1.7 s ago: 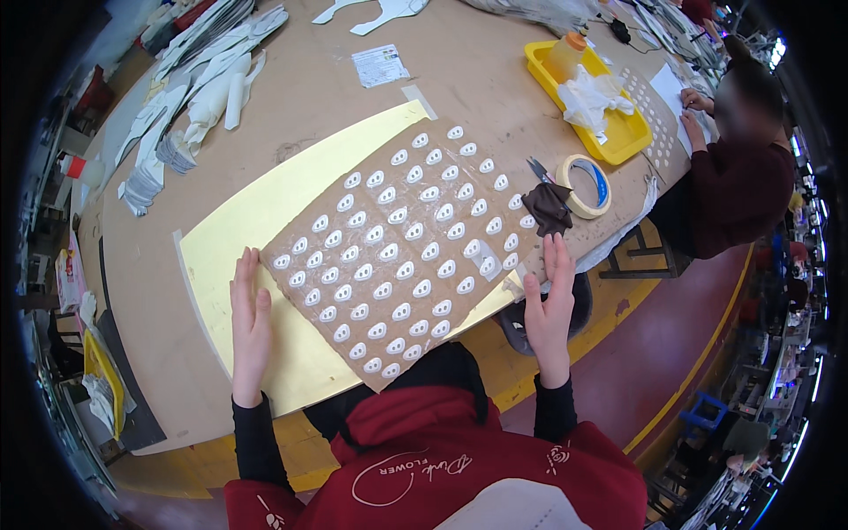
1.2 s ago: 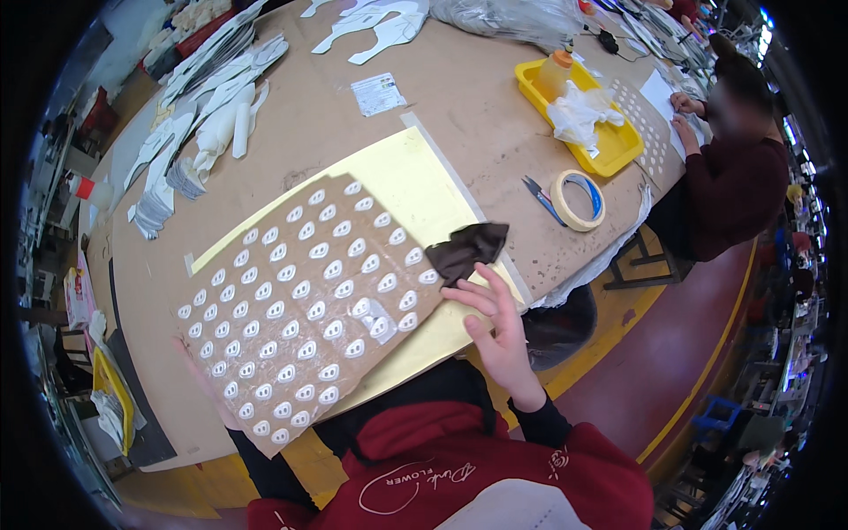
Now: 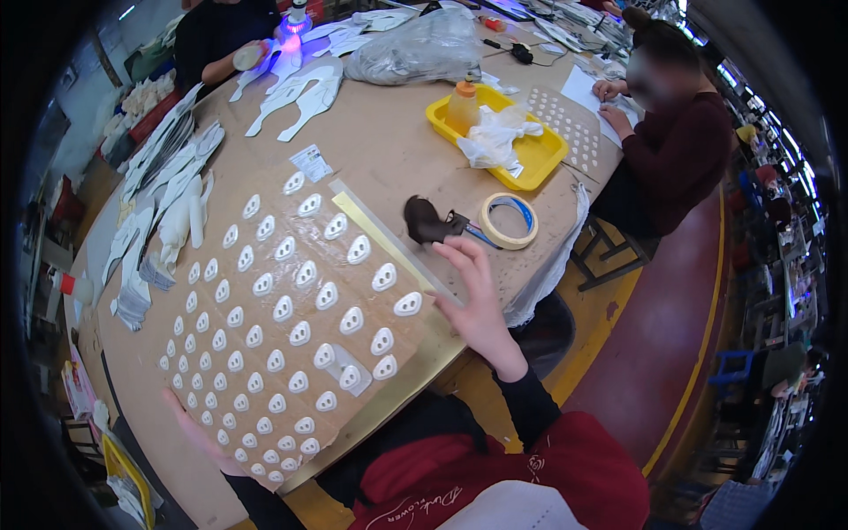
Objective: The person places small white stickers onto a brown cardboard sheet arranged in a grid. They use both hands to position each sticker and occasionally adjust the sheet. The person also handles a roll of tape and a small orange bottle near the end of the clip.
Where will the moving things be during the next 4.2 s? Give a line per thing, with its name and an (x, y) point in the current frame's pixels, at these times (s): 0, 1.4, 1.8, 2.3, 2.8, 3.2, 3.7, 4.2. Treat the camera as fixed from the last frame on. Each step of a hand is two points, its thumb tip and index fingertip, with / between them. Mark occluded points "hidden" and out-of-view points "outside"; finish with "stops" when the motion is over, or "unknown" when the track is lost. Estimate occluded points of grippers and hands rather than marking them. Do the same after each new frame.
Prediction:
brown cardboard sheet with white stickers: hidden (362, 326) (554, 190) (590, 166) (544, 179) (541, 182) (532, 174) (532, 174)
small orange glue bottle: (461, 109) (461, 109) (461, 109) (461, 109) (461, 109) (461, 109) (461, 109) (480, 104)
right hand: (431, 292)/(434, 250) (512, 288)/(475, 278) (645, 296)/(628, 262) (637, 241)/(626, 216) (551, 249)/(587, 233) (537, 248)/(624, 261) (554, 254)/(605, 216) (472, 85)/(485, 74)

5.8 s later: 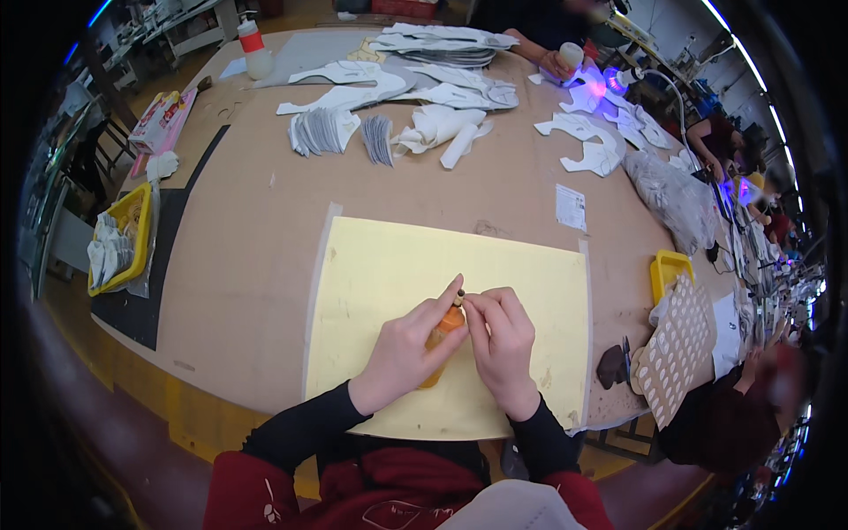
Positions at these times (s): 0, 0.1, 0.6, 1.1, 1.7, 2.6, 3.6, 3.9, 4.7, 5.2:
small orange glue bottle: (440, 344) (439, 345) (434, 346) (433, 345) (427, 347) (435, 363) (420, 366) (433, 375) (439, 339) (447, 345)
thin yellowish rubber band: (458, 299) (459, 299) (471, 298) (484, 300) (463, 296) (495, 311) (472, 311) (506, 316) (471, 316) (501, 314)
left hand: (465, 332)/(459, 275) (465, 332)/(460, 275) (468, 333)/(468, 272) (466, 333)/(467, 303) (451, 314)/(460, 304) (470, 341)/(478, 330) (449, 316)/(464, 333) (471, 341)/(484, 347) (462, 343)/(459, 315) (465, 347)/(462, 326)
right hand: (470, 303)/(471, 298) (471, 303)/(472, 298) (479, 303)/(484, 298) (500, 291)/(507, 289) (469, 304)/(468, 286) (503, 300)/(510, 298) (478, 308)/(479, 311) (530, 294)/(521, 299) (482, 323)/(481, 313) (518, 307)/(524, 306)

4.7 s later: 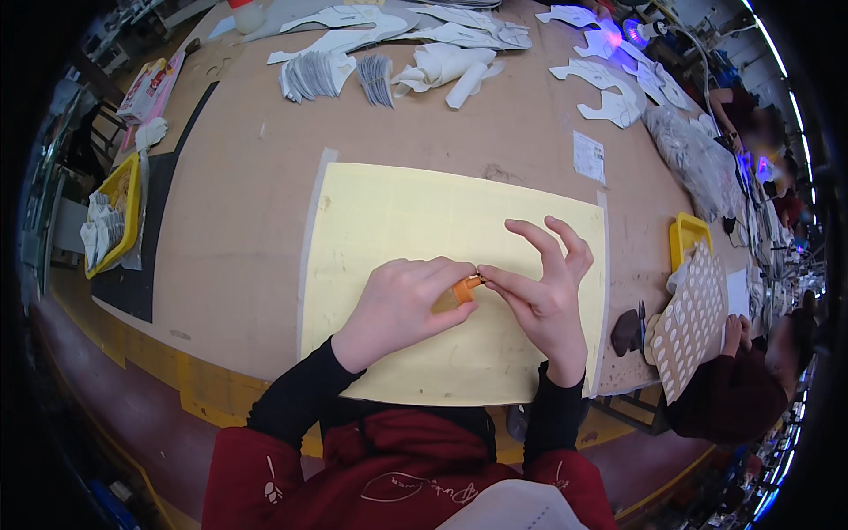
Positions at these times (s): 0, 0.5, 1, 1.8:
thin yellowish rubber band: (478, 276) (512, 274) (489, 281) (648, 266)
right hand: (491, 284)/(490, 273) (531, 267)/(537, 267) (501, 289)/(503, 275) (638, 270)/(634, 266)

